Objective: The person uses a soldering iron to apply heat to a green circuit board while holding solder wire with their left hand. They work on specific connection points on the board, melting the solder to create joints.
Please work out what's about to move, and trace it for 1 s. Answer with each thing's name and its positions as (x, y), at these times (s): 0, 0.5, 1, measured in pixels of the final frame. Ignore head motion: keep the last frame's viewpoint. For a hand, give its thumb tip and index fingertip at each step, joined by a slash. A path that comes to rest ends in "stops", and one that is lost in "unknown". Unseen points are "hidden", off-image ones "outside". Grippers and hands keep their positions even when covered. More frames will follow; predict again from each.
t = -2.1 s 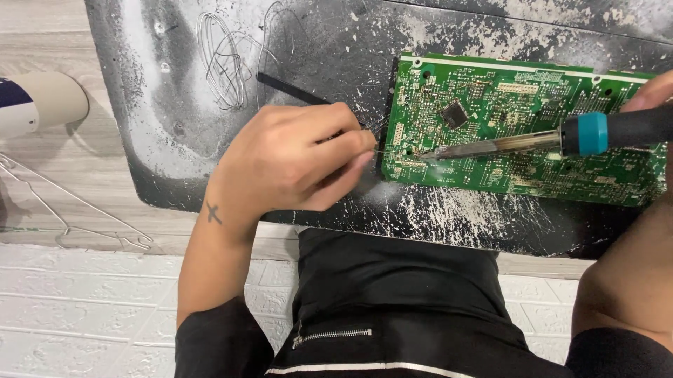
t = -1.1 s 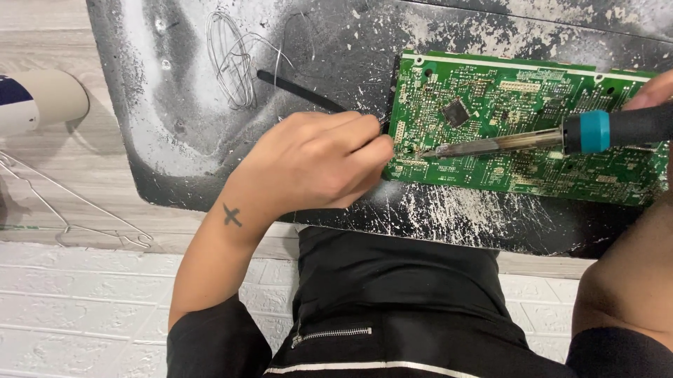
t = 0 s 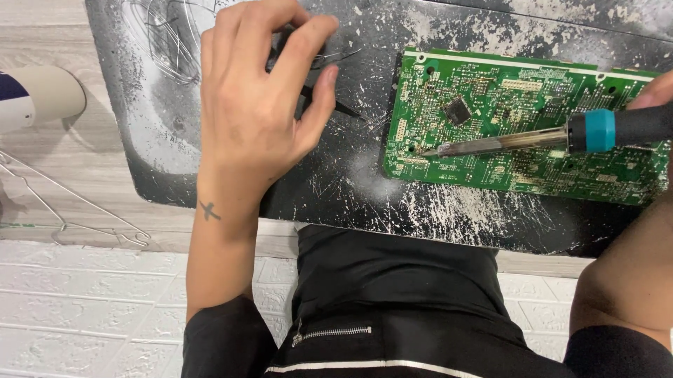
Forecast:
teal and black soldering iron: (596, 131) (600, 132) (581, 131)
black tweezers: (309, 92) (331, 108) (307, 103)
left hand: (330, 62)/(329, 34) (344, 119)/(353, 121) (314, 97)/(319, 112)
right hand: (623, 185)/(579, 165) (642, 148)/(599, 129) (623, 138)/(609, 143)

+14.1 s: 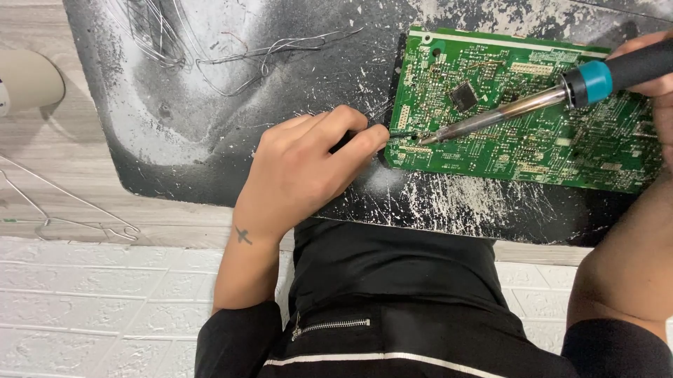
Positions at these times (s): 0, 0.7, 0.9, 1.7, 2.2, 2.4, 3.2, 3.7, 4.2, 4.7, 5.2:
teal and black soldering iron: (592, 82) (586, 73) (589, 72) (596, 72) (585, 72) (584, 73) (587, 74) (592, 74) (600, 71) (611, 66) (614, 67)
left hand: (353, 127)/(374, 137) (358, 128)/(375, 137) (356, 128)/(376, 136) (359, 127)/(375, 135) (358, 130)/(374, 138) (356, 129)/(374, 139) (366, 136)/(368, 144) (364, 136)/(368, 144) stops
right hand: (628, 63)/(615, 54) (653, 54)/(658, 23) (617, 75)/(630, 49) (623, 56)/(648, 12) outside/(658, 10) outside/(648, 15) outside/(664, 17) outside/(644, 25) outside/(656, 16) (637, 58)/(657, 19) (638, 56)/(657, 21)

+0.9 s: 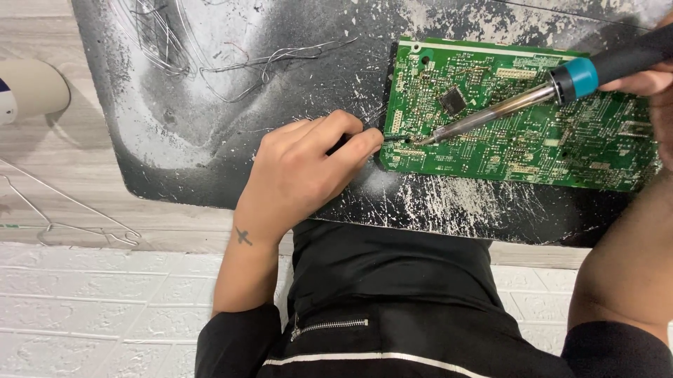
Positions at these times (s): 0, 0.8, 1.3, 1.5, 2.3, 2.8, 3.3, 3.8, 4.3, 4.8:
teal and black soldering iron: (578, 78) (583, 78) (570, 78) (570, 79) (573, 80) (578, 80) (585, 77) (597, 73) stops
right hand: (605, 81)/(616, 56) (607, 63)/(629, 22) outside/(637, 20) outside/(627, 25) outside/(643, 26) outside/(625, 34) (672, 56)/(636, 25) (621, 64)/(638, 28) stops

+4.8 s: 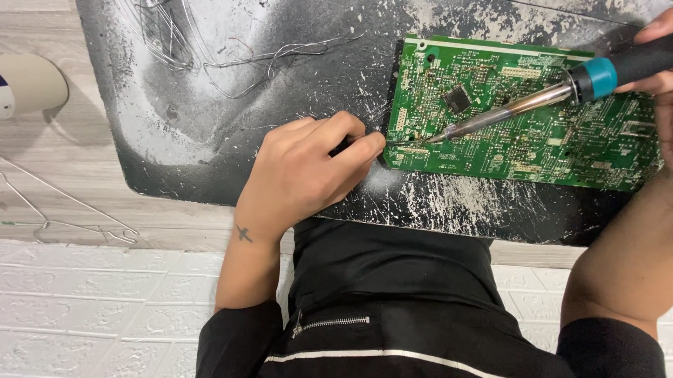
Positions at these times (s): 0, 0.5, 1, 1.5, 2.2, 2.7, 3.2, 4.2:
teal and black soldering iron: (597, 78) (595, 78) (587, 77) (588, 77) (587, 79) (590, 79) (616, 76) (588, 83)
right hand: (622, 67)/(635, 35) (621, 70)/(635, 37) (633, 58)/(629, 34) (641, 58)/(629, 35) (631, 62)/(630, 37) (627, 68)/(632, 38) stops

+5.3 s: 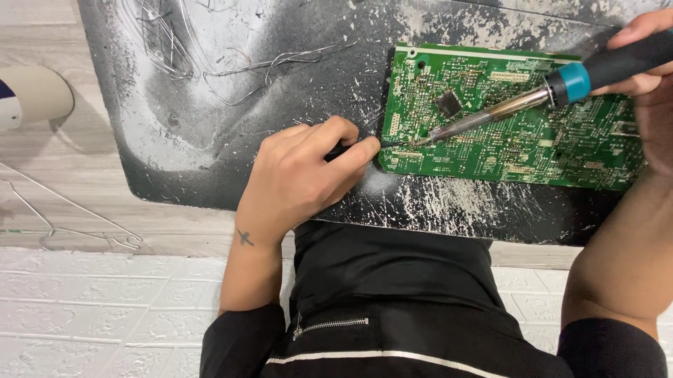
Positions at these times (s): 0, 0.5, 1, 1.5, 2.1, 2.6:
teal and black soldering iron: (572, 83) (565, 85) (567, 84) (595, 106) (603, 161) (569, 168)
black tweezers: (340, 149) (341, 151) (342, 154) (341, 163) (337, 165) (330, 163)
left hand: (354, 141)/(364, 148) (360, 142)/(368, 150) (365, 149)/(371, 154) (368, 162)/(371, 162) (361, 164)/(362, 168) (353, 155)/(355, 162)
right hand: (671, 60)/(621, 51) outside outside outside outside outside/(660, 181)

